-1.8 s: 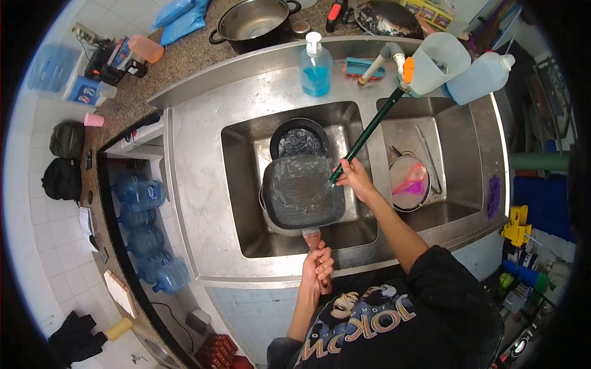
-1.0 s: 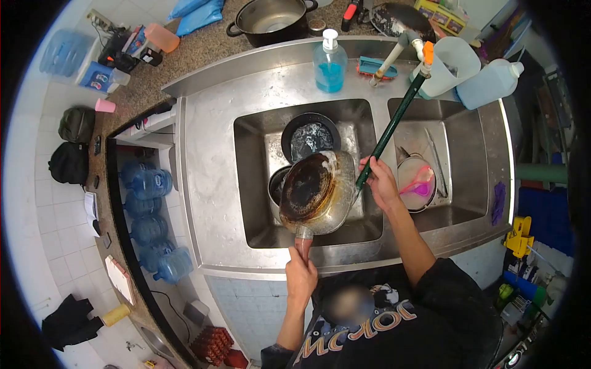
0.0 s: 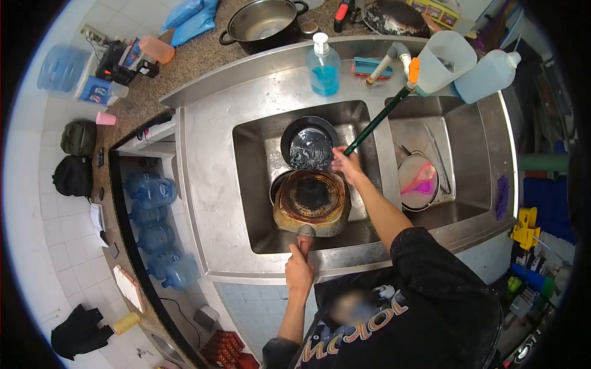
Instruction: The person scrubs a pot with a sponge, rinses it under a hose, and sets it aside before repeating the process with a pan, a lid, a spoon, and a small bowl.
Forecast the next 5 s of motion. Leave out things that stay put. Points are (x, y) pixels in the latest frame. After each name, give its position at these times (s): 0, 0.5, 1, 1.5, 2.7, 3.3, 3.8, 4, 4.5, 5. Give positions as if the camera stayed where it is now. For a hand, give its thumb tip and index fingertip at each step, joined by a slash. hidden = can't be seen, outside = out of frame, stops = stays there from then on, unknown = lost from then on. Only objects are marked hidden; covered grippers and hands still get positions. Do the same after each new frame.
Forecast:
square grill pan with wooden handle: (311, 203) (323, 200) (301, 193) (226, 224) (216, 206) stops
light pink plastic spoon: (421, 176) (421, 176) (421, 176) (421, 176) (421, 176) (382, 180) (318, 181) (329, 181) (335, 172) (344, 172)
magenta plastic spoon: (422, 187) (422, 187) (422, 187) (422, 187) (422, 181) (428, 182) (424, 182) (416, 183) (377, 175) (462, 135)
left hand: (305, 258)/(297, 251) (312, 254)/(303, 246) (318, 254)/(314, 251) (253, 271)/(255, 271) (314, 242)/(307, 241) (418, 184)/(420, 188) (332, 185)/(333, 189) (341, 186)/(345, 177) (344, 162)/(344, 162) (342, 148)/(349, 152)
right hand: (333, 151)/(334, 154) (359, 165)/(348, 166) (353, 160)/(348, 166) (341, 180)/(341, 183) (412, 177)/(420, 183) (428, 198)/(429, 194) (422, 200)/(425, 196) (417, 200)/(419, 198) (390, 192)/(392, 182) (463, 151)/(466, 149)

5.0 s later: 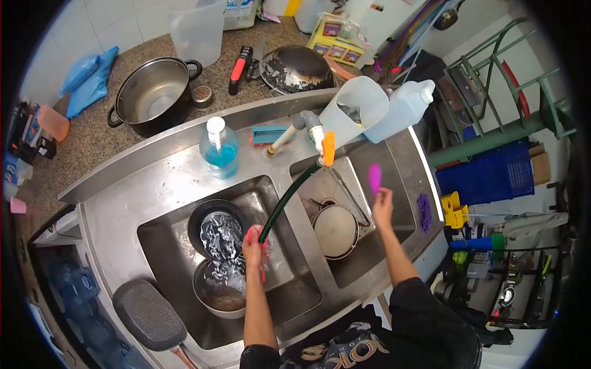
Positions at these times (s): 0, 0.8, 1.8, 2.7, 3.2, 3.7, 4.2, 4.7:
light pink plastic spoon: (259, 242) (262, 252) (257, 243) (259, 247) (260, 249) (267, 263) (257, 255) (253, 259)
magenta plastic spoon: (375, 179) hidden (415, 169) stops
yellow sponge with dark scouring side: (351, 113) (349, 114) (370, 87) (262, 274) (274, 272) (264, 261) (268, 289) (267, 286)
left hand: (254, 227)/(261, 228) (249, 238)/(265, 234) (245, 253)/(249, 250) (252, 281)/(259, 273) (263, 273)/(250, 277) (271, 280)/(262, 284) (242, 285)/(263, 277) (239, 287)/(259, 274)
right hand: (379, 194)/(382, 190) (344, 116)/(343, 109) (381, 80)/(371, 80) (266, 280)/(264, 274) (268, 256)/(256, 263) (263, 268)/(261, 263) (275, 294)/(260, 291) (262, 292)/(259, 281)

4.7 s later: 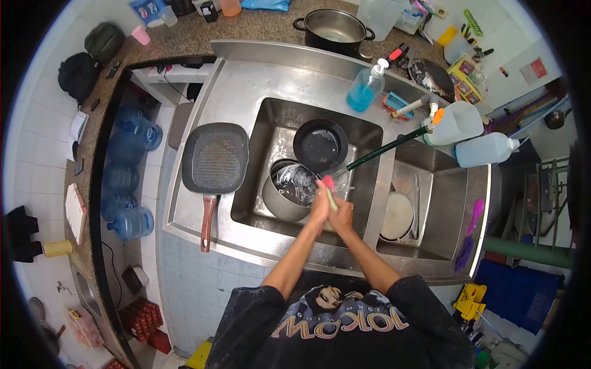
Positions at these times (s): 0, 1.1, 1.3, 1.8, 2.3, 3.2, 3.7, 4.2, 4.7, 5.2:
light pink plastic spoon: (328, 184) (288, 187) (298, 178) (293, 181) (293, 181) (293, 181) (293, 181) (293, 181) (293, 181) hidden
magenta plastic spoon: (477, 212) (477, 212) (477, 212) (477, 212) (455, 210) (357, 185) (346, 180) (329, 186) (344, 177) (307, 175)
yellow sponge with dark scouring side: (331, 200) (368, 232) (405, 241) (450, 266) (462, 255) (378, 175) (336, 187) (338, 173) (335, 159) (372, 198)
left hand: (317, 180)/(332, 189) (292, 170)/(281, 168) (337, 188)/(324, 170) (467, 229)/(463, 224) (444, 223)/(445, 217) (346, 201)/(339, 203) (331, 198)/(329, 198) (319, 202)/(315, 205) (325, 194)/(322, 197) (306, 194)/(297, 192)
right hand: (328, 198)/(331, 190) (371, 228)/(372, 229) (415, 239)/(406, 237) (457, 269)/(453, 259) (466, 257)/(466, 251) (376, 176)/(375, 172) (354, 173)/(336, 174) (334, 187)/(332, 182) (355, 150)/(331, 153) (384, 192)/(375, 192)

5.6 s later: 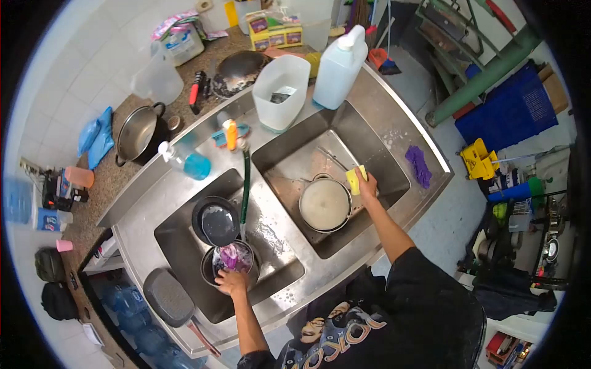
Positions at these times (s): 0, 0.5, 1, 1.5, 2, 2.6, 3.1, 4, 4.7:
yellow sponge with dark scouring side: (356, 179) (347, 195) (361, 177) (330, 223) (292, 213) (284, 204) (263, 204) (268, 249) (346, 195)
long metal tongs: (334, 161) (338, 171) (341, 153) (298, 205) (304, 245) (278, 218) (274, 235) (261, 254) (223, 251)
left hand: (242, 272)/(228, 271) (281, 268)/(276, 270) (353, 200)/(341, 197) (327, 240)/(326, 241) (320, 276)/(317, 274) (304, 263)/(302, 260) (302, 286)/(299, 281) (287, 297)/(287, 292) (254, 287)/(221, 286)
right hand: (356, 168)/(357, 173) (353, 196)/(349, 190) (354, 180)/(357, 176) (328, 226)/(327, 213) (292, 216)/(286, 209) (285, 194)/(280, 196) (252, 206)/(252, 207) (273, 250)/(259, 248) (342, 188)/(343, 190)

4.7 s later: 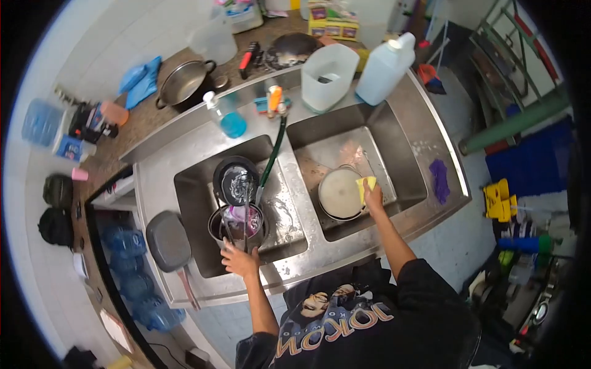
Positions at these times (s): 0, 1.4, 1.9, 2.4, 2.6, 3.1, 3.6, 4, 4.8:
yellow sponge with dark scouring side: (366, 188) (365, 162) (331, 175) (313, 188) (317, 186) (304, 181) (287, 214) (318, 185) (285, 246)
round metal lid: (342, 193) (348, 175) (346, 189) (326, 197) (307, 192) (316, 192) (291, 199) (279, 205) (262, 205)
left hand: (255, 250)/(224, 240) (332, 179)/(327, 171) (323, 192)/(318, 179) (294, 195)/(296, 187) (279, 196)/(275, 185) (290, 206)/(285, 197) (265, 209)/(260, 198) (274, 212)/(283, 210) (286, 216)/(304, 223)
right hand: (363, 180)/(364, 182) (359, 164)/(371, 160) (329, 179)/(334, 172) (319, 197)/(311, 191) (327, 196)/(322, 180) (305, 187)/(303, 169) (292, 215)/(279, 203) (322, 192)/(318, 187) (286, 244)/(272, 234)

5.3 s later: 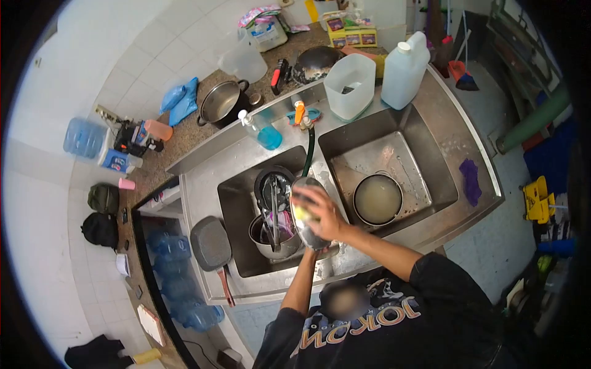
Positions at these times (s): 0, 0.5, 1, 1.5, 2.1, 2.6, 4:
yellow sponge with dark scouring side: (303, 213) (299, 174) (311, 232) (382, 202) (400, 189) (403, 193) (441, 193)
round metal lid: (312, 213) (312, 215) (286, 225) (264, 215) (268, 205) stops
black pot with silver rim: (378, 199) (378, 199) (378, 199) (378, 199) (374, 208) (375, 214) (328, 178)
left hand: (316, 222)/(330, 227) (315, 229)/(325, 232) (282, 218)/(281, 218) (245, 231)/(240, 231) (366, 193)/(357, 184) (370, 191)/(369, 191) (321, 197)/(320, 187)
right hand: (306, 217)/(292, 199) (294, 180)/(295, 179) (306, 223)/(298, 218) (384, 193)/(379, 194) (394, 193)/(402, 188) (400, 197)/(404, 195) (442, 182)/(446, 181)

